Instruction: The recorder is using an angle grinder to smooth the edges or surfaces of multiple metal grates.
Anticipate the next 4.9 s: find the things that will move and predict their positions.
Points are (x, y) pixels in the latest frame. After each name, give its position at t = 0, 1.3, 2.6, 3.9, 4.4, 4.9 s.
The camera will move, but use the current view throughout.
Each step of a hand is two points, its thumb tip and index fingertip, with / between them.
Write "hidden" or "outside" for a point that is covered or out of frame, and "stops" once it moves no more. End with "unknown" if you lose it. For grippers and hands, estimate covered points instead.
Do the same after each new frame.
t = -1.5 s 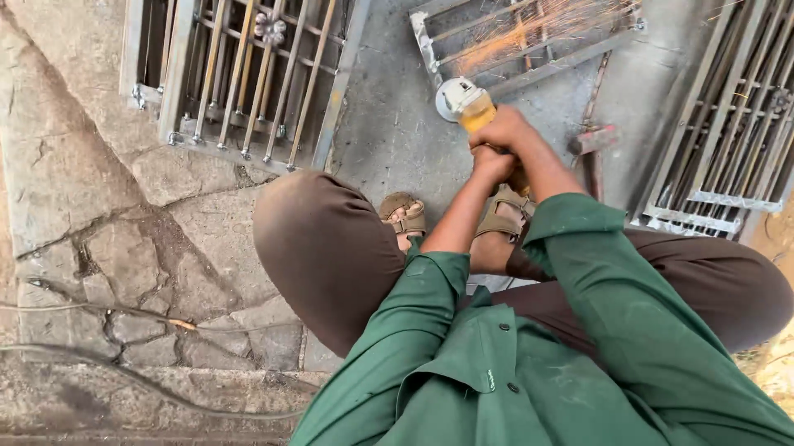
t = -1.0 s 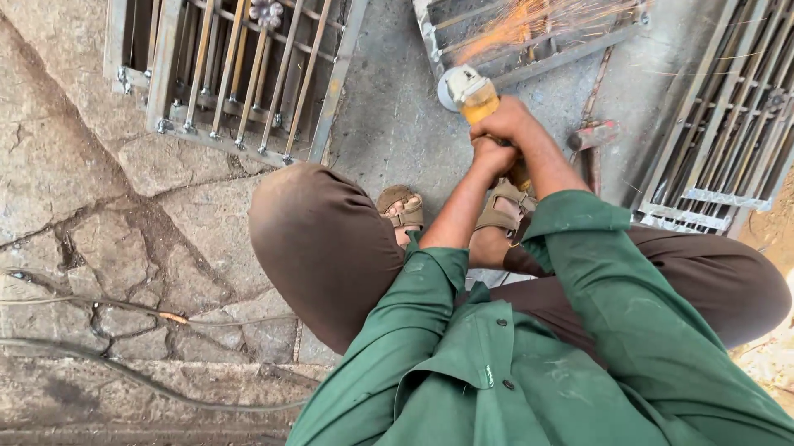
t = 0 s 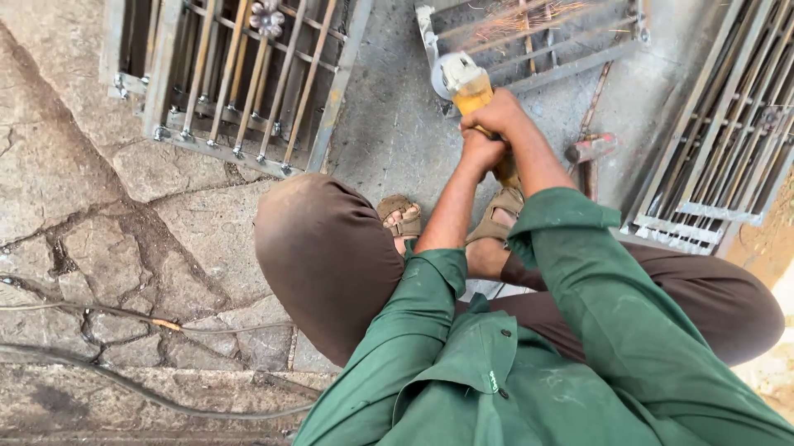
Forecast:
yellow angle grinder: (476, 103) (455, 68) (490, 137) (490, 135) (486, 131) (495, 130)
left hand: (512, 140)/(500, 127) (497, 129)/(448, 102) (528, 173)/(513, 154) (533, 165)/(515, 152) (533, 162)/(517, 147) (535, 162)/(520, 149)
right hand: (463, 125)/(477, 108) (441, 90)/(455, 74) (475, 157)/(496, 130) (480, 156)/(495, 140) stops

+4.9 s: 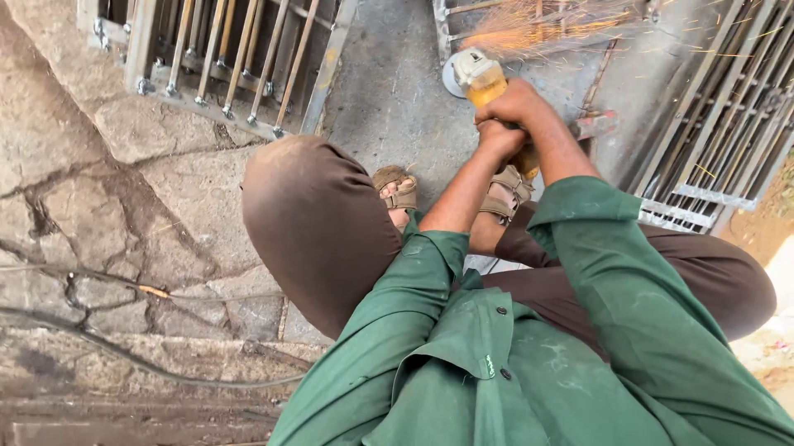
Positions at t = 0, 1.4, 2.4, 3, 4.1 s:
yellow angle grinder: (491, 99) (484, 94) (485, 91) (488, 87) (487, 77)
right hand: (477, 120)/(488, 106) (471, 117)/(494, 92) (472, 112)/(492, 97) (474, 111)/(493, 98) (473, 97)/(486, 86)

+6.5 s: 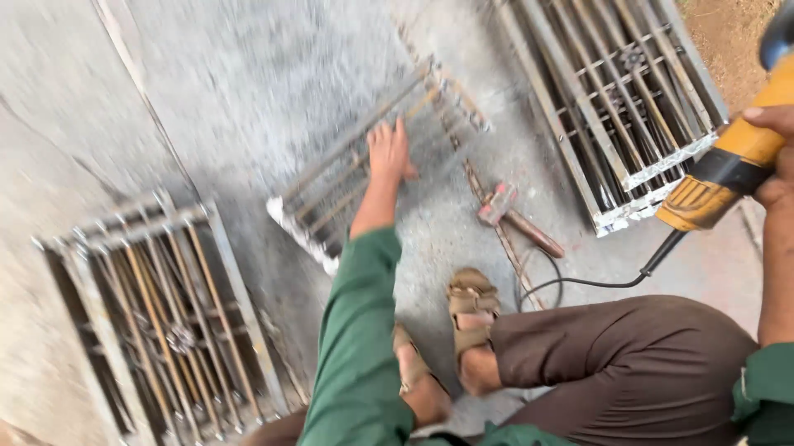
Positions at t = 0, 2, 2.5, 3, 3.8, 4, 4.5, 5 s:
yellow angle grinder: (748, 142) hidden (358, 197) (360, 225) (361, 219) (365, 219) (359, 220) (359, 217)
small rectangular metal grate: (378, 165) (369, 216) stops
left hand: (408, 171)/(394, 113) (416, 221)/(399, 205) (424, 215)/(397, 199) (406, 233)/(379, 227) (405, 231)/(392, 220) (411, 230)/(384, 221) (406, 226)/(391, 215) (403, 223)/(391, 210)

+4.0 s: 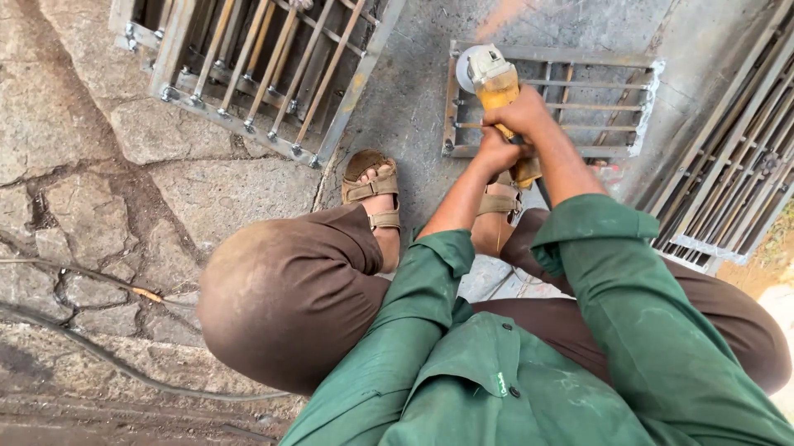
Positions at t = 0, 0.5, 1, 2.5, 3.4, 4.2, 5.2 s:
left hand: (534, 147)/(503, 120) (536, 140)/(514, 120) (538, 135)/(522, 117) (538, 130)/(524, 112) (531, 135)/(513, 117) (535, 142)/(512, 128) (542, 141)/(530, 129)
right hand: (485, 118)/(496, 98) (484, 117)/(501, 101) (486, 114)/(501, 100) (486, 111)/(506, 97) (480, 113)/(508, 88) (487, 118)/(499, 104) (495, 118)/(512, 104)

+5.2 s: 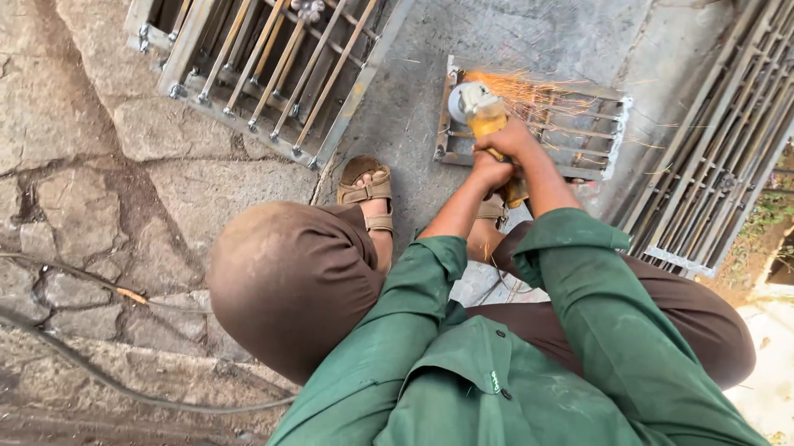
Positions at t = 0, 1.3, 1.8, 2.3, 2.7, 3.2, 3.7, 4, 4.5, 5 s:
yellow angle grinder: (490, 129) (485, 131) (486, 140) (484, 152) (478, 160) (459, 178) stops
left hand: (520, 170)/(509, 158) (521, 168)/(508, 155) (514, 181)/(507, 164) (509, 188)/(504, 169) (498, 199)/(494, 184) (488, 212)/(480, 191) (488, 215)/(481, 200) stops
right hand: (478, 146)/(492, 135) (478, 147)/(495, 138) (472, 158)/(488, 148) (477, 167)/(501, 146) (467, 173)/(494, 149) (454, 196)/(476, 170) stops

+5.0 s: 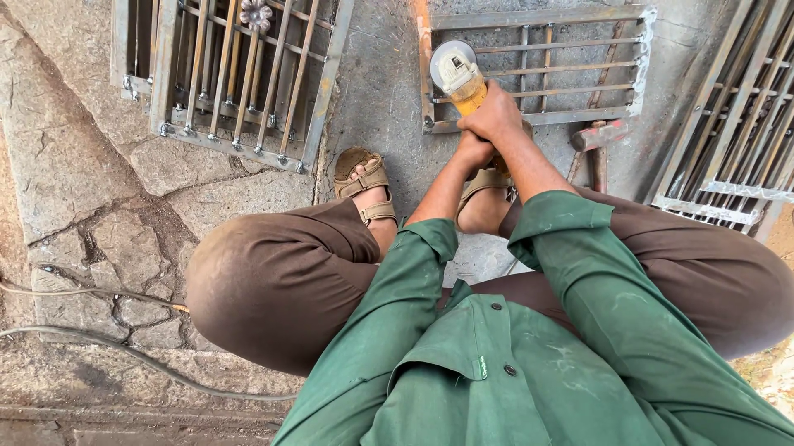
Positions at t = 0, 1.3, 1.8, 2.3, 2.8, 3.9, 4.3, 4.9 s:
yellow angle grinder: (470, 100) (471, 109) (469, 110) (468, 103) (467, 104) (472, 119) stops
left hand: (508, 136)/(502, 126) (516, 141)/(508, 129) (513, 141)/(505, 132) (511, 139)/(503, 126) (514, 140)/(504, 125) (527, 142)/(518, 132) (527, 140)/(515, 128) (529, 141)/(519, 134)
right hand: (461, 123)/(486, 88) (466, 134)/(489, 96) (465, 134)/(487, 96) (461, 129)/(486, 92) (464, 133)/(486, 93) (473, 146)/(487, 108) stops

